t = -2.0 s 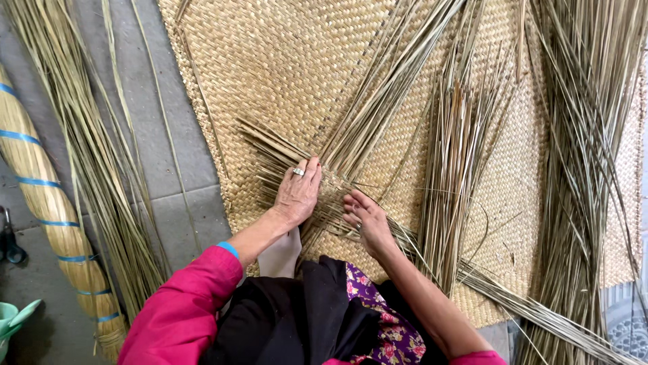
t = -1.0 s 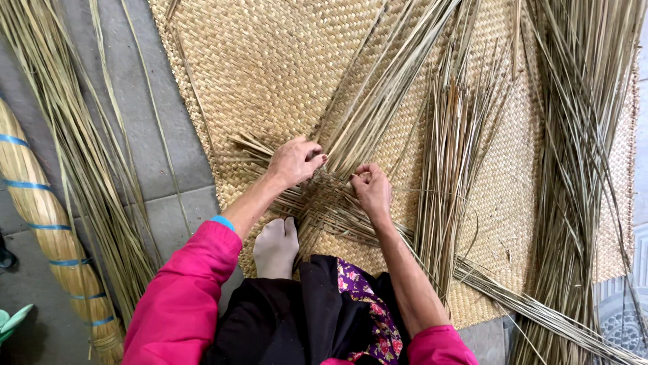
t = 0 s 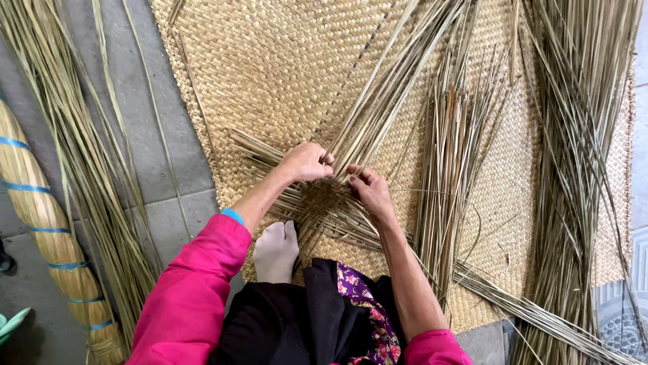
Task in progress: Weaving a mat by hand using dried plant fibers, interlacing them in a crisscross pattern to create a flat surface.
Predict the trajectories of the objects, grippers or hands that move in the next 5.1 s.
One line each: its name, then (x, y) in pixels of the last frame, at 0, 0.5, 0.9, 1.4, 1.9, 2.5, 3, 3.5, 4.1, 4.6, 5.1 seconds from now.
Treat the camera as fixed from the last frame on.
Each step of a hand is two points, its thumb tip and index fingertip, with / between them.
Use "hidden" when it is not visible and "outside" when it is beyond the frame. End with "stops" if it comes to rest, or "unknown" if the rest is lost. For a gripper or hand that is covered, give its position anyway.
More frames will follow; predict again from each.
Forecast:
single dried reed strand: hidden hidden hidden hidden (448, 172) (372, 170) hidden hidden hidden hidden hidden
left hand: (327, 173)/(326, 175) (336, 173)/(332, 168) (357, 163)/(357, 162) (356, 164)/(360, 163) (355, 157)/(358, 155) (334, 155)/(345, 140) (302, 156)/(305, 153) (303, 162)/(306, 157) (325, 160)/(319, 147) (327, 162)/(320, 156) (324, 158)/(318, 150)
right hand: (350, 181)/(347, 171) (344, 167)/(345, 168) (419, 162)/(418, 152) (445, 169)/(445, 168) (448, 174)/(443, 169) (384, 179)/(379, 172) (356, 181)/(351, 175) (356, 184)/(352, 179) (359, 176)/(362, 176) (360, 188)/(361, 180) (362, 180)/(364, 177)

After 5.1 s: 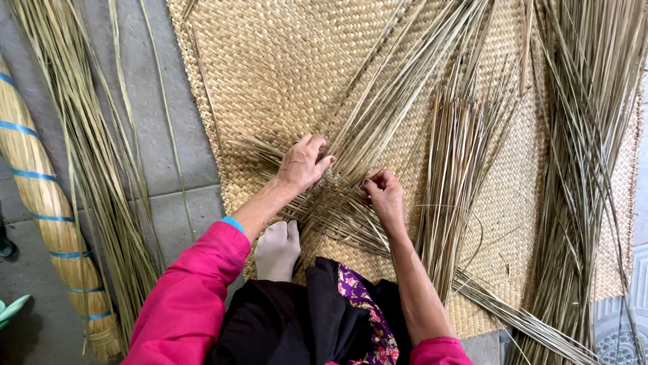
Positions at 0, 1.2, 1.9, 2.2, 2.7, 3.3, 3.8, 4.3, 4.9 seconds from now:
left hand: (329, 161)/(323, 153) (332, 172)/(331, 162) (339, 172)/(331, 176) (330, 164)/(326, 169) (315, 156)/(319, 154) (334, 162)/(345, 153) (333, 176)/(330, 171) (335, 174)/(328, 175) (335, 160)/(334, 168)
right hand: (365, 185)/(368, 181) (354, 175)/(352, 175) (355, 168)/(351, 159) (359, 165)/(356, 163) (346, 173)/(343, 170) (344, 180)/(342, 181) (338, 178)/(336, 174) (345, 178)/(344, 173) (340, 181)/(337, 173)

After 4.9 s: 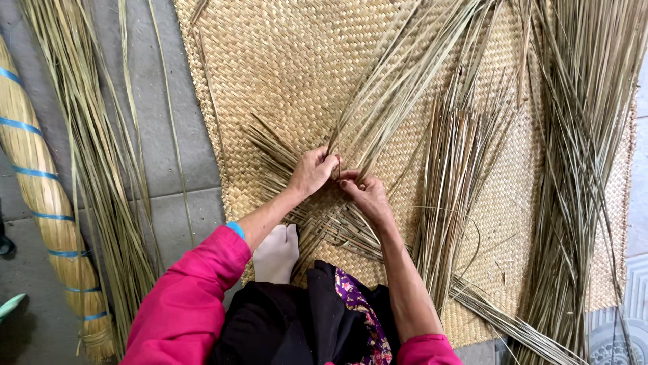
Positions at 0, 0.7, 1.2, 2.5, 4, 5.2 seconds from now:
left hand: (337, 163)/(336, 172) (301, 171)/(303, 160) (362, 115)/(360, 103) (327, 172)/(332, 169) (330, 174)/(324, 171) (326, 166)/(328, 170)
right hand: (342, 184)/(339, 176) (338, 183)/(335, 178) (339, 178)/(338, 179) (335, 177)/(336, 175) (338, 166)/(342, 168) (354, 163)/(352, 157)

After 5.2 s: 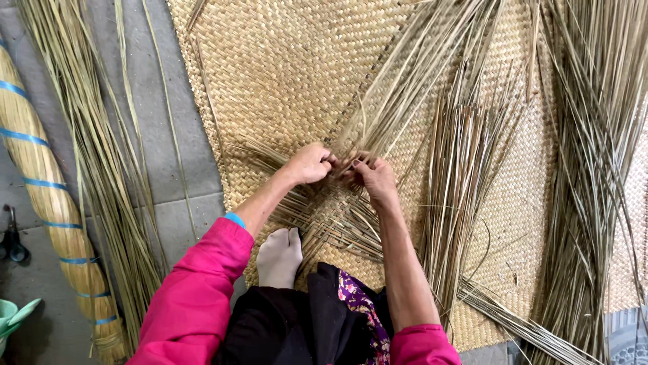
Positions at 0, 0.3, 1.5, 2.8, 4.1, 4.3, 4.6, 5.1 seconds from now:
single dried reed strand: hidden hidden (493, 184) (339, 171) hidden hidden hidden hidden
left hand: (326, 168)/(329, 171) (327, 169)/(333, 171) (359, 160)/(361, 163) (324, 154)/(324, 155) (323, 166)/(323, 159) (326, 169)/(326, 167) (323, 164)/(330, 162) (321, 155)/(324, 157)
right hand: (353, 164)/(352, 158) (344, 164)/(348, 162) (492, 197)/(490, 194) (364, 189)/(364, 184) (367, 185)/(369, 183) (368, 187)/(370, 183) (365, 191)/(361, 181) (365, 179)/(365, 180)

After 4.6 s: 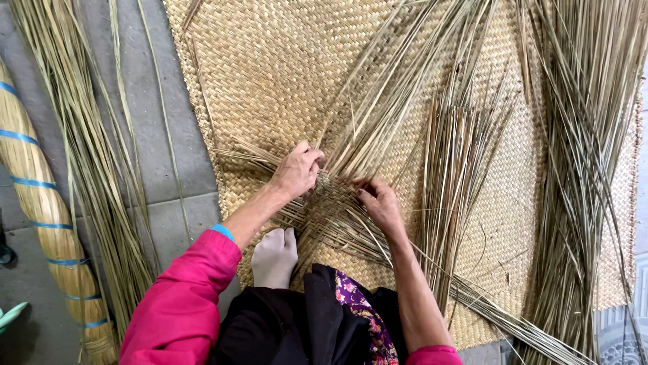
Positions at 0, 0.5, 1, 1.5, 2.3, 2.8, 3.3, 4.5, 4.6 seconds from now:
left hand: (317, 165)/(325, 164) (316, 156)/(319, 158) (323, 166)/(323, 165) (329, 170)/(328, 171) (336, 178)/(330, 177) (346, 171)/(341, 169) (366, 167)/(363, 173) (282, 140)/(284, 136) (269, 133)/(270, 127)
right hand: (359, 192)/(355, 182) (359, 180)/(358, 181) (356, 176)/(357, 180) (360, 172)/(359, 178) (352, 171)/(354, 176) (357, 164)/(357, 166) (421, 181)/(426, 178) (371, 190)/(366, 186) (370, 192)/(364, 187)

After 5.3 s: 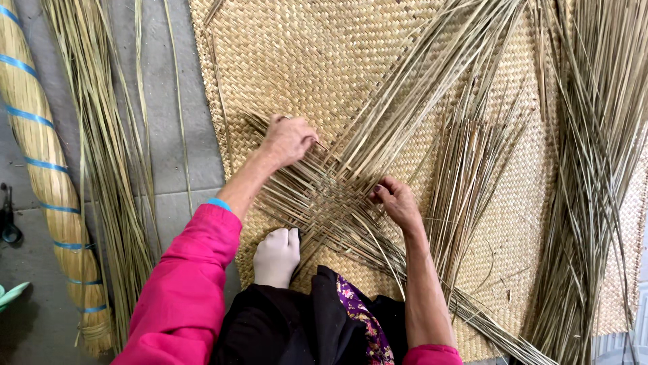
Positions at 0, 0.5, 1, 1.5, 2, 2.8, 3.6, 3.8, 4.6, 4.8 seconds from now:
left hand: (315, 144)/(315, 146) (324, 156)/(329, 153) (329, 157)/(332, 156) (321, 155)/(323, 156) (330, 160)/(326, 161) (319, 162)/(325, 156) (329, 163)/(334, 166) (334, 165)/(334, 163) (344, 182)/(340, 175) (352, 180)/(345, 178)
right hand: (377, 189)/(371, 189) (375, 188)/(371, 185) (371, 187)/(367, 182) (371, 189)/(367, 187) (378, 202)/(374, 199) (372, 199)/(368, 194) (372, 191)/(370, 190) (368, 191)/(367, 190) (371, 184)/(372, 183) (370, 185)/(372, 186)

